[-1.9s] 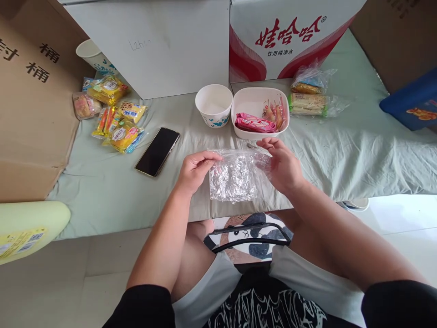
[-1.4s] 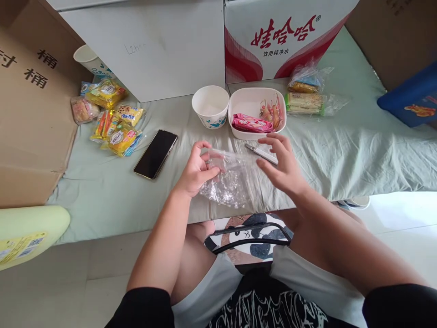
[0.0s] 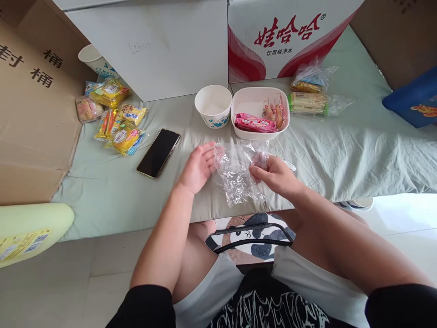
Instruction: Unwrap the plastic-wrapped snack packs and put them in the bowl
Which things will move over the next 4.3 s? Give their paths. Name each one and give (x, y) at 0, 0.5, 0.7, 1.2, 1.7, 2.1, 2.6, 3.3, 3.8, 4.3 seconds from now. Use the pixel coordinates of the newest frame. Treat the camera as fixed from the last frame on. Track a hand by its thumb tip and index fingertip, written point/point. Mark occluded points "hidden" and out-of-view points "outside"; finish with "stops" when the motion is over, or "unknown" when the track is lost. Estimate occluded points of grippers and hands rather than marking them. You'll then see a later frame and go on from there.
clear plastic wrap sheet: (239, 173) (238, 169) (238, 171) (235, 175) (239, 170) (234, 162) (238, 153) (233, 109) hidden hidden
green-ended cracker snack packs: (309, 103) (309, 103) (309, 103) (309, 103) (309, 103) (309, 103) (309, 103) (309, 103) (304, 102) (300, 101)
clear plastic wrap sheet: (322, 104) (322, 104) (322, 104) (322, 104) (322, 104) (322, 104) (322, 104) (322, 104) (313, 103) (305, 102)
left hand: (201, 142)/(213, 143) (223, 157)/(228, 150) (226, 157)/(231, 155) (230, 166)/(227, 156) (213, 158)/(215, 169) (224, 166)/(210, 158) (242, 167)/(235, 148) (219, 152)/(220, 155) (225, 147)/(224, 156) (227, 143)/(224, 157)

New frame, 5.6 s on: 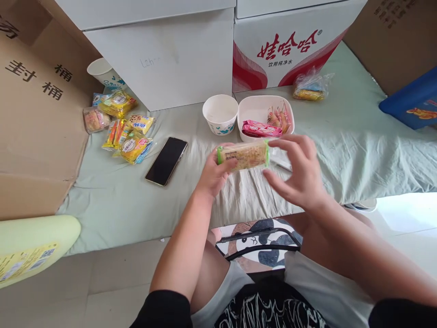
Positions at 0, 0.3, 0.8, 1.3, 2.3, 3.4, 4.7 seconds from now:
green-ended cracker snack packs: (243, 155) (245, 150) (266, 174) (258, 163) (248, 167) (245, 170) (238, 152)
clear plastic wrap sheet: (246, 155) (247, 150) (269, 165) (261, 160) (249, 169) (241, 168) (241, 155)
left hand: (240, 159)/(232, 147) (242, 166)/(234, 152) (247, 184)/(270, 183) (243, 172)/(242, 158) (252, 188)/(246, 165) (243, 175)/(239, 164) (246, 163)/(224, 150)
right hand: (259, 169)/(262, 150) (268, 157)/(260, 156) (270, 156)/(266, 149) (270, 155)/(264, 149) (255, 180)/(246, 160) (251, 175)/(242, 177) (255, 171)/(253, 164)

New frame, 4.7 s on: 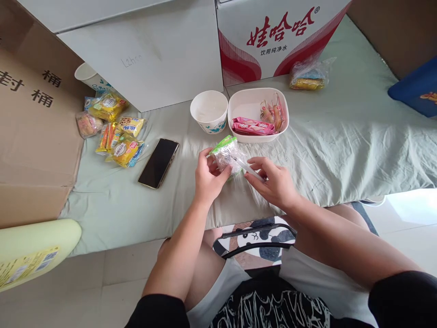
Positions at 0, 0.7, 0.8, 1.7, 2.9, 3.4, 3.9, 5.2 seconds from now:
green-ended cracker snack packs: (226, 155) (196, 153) (207, 153) (237, 175) (234, 181) (252, 173) (328, 88) (264, 106)
clear plastic wrap sheet: (229, 158) (196, 152) (209, 153) (236, 173) (231, 199) (232, 194) (232, 182) hidden
white utility knife: (254, 171) (254, 161) (257, 160) (270, 159) stops
left hand: (236, 166)/(215, 151) (201, 153)/(174, 143) (209, 156)/(189, 144) (205, 168)/(206, 161) (220, 171)/(217, 180) (211, 166)/(212, 171) (210, 165)/(212, 172) unknown
right hand: (246, 174)/(244, 166) (257, 168)/(256, 162) (263, 165)/(261, 159) (273, 161)/(270, 164) (246, 190)/(236, 172) (249, 179)/(244, 163) (319, 81)/(302, 91) (272, 92)/(268, 72)

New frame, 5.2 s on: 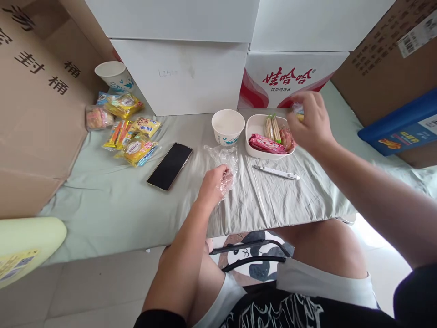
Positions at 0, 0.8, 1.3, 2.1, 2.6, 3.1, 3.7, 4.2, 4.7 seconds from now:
clear plastic wrap sheet: hidden (249, 182) (259, 179) (243, 185) (247, 189) (260, 192) (265, 190) (248, 187) (247, 193)
right hand: (287, 119)/(284, 104) (262, 183)/(262, 182) (286, 164)/(288, 165) (269, 173)/(267, 179) (280, 173)/(276, 167) (312, 180)/(313, 192) (301, 172)/(312, 181) (287, 167)/(285, 160) (257, 201)/(252, 193)

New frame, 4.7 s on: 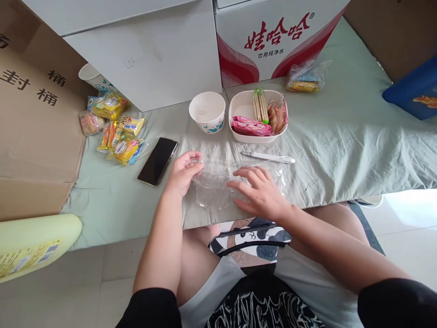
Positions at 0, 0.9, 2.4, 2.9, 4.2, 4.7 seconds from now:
clear plastic wrap sheet: (229, 184) (224, 184) (235, 197) (230, 186) (239, 193) (237, 187)
left hand: (206, 165)/(201, 157) (198, 165)/(194, 155) (205, 167)/(199, 149) (196, 153)/(208, 142) (233, 166)/(231, 164) (224, 164)/(224, 163)
right hand: (240, 191)/(232, 184) (242, 183)/(235, 182) (253, 203)/(262, 198) (231, 187)/(237, 188) (243, 167)/(248, 167) (256, 158)/(257, 161)

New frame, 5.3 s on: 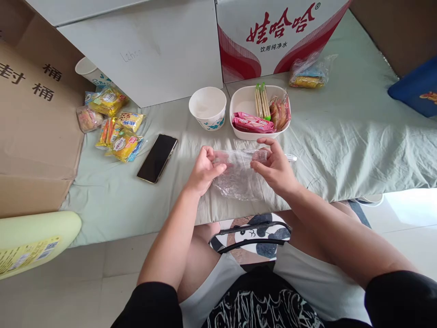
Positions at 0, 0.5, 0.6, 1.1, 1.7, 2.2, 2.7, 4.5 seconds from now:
clear plastic wrap sheet: (238, 174) (238, 169) (236, 169) (240, 168) (246, 152) (248, 166) (250, 157) hidden
wrapped yellow and blue snack pack: (308, 76) (308, 76) (308, 76) (308, 76) (308, 76) (308, 76) (308, 76) (329, 67)
left hand: (229, 165)/(217, 158) (232, 165)/(226, 163) (232, 164)/(227, 162) (227, 169)/(223, 164) (250, 165)/(242, 157) (251, 164)/(241, 174) (250, 163)/(236, 161) (320, 82)/(310, 69)
right hand: (248, 163)/(255, 143) (241, 166)/(245, 165) (241, 167)/(243, 164) (251, 163)/(255, 158) (254, 158)/(259, 162) (249, 160)/(256, 147) (256, 153)/(260, 157) (294, 133)/(298, 143)

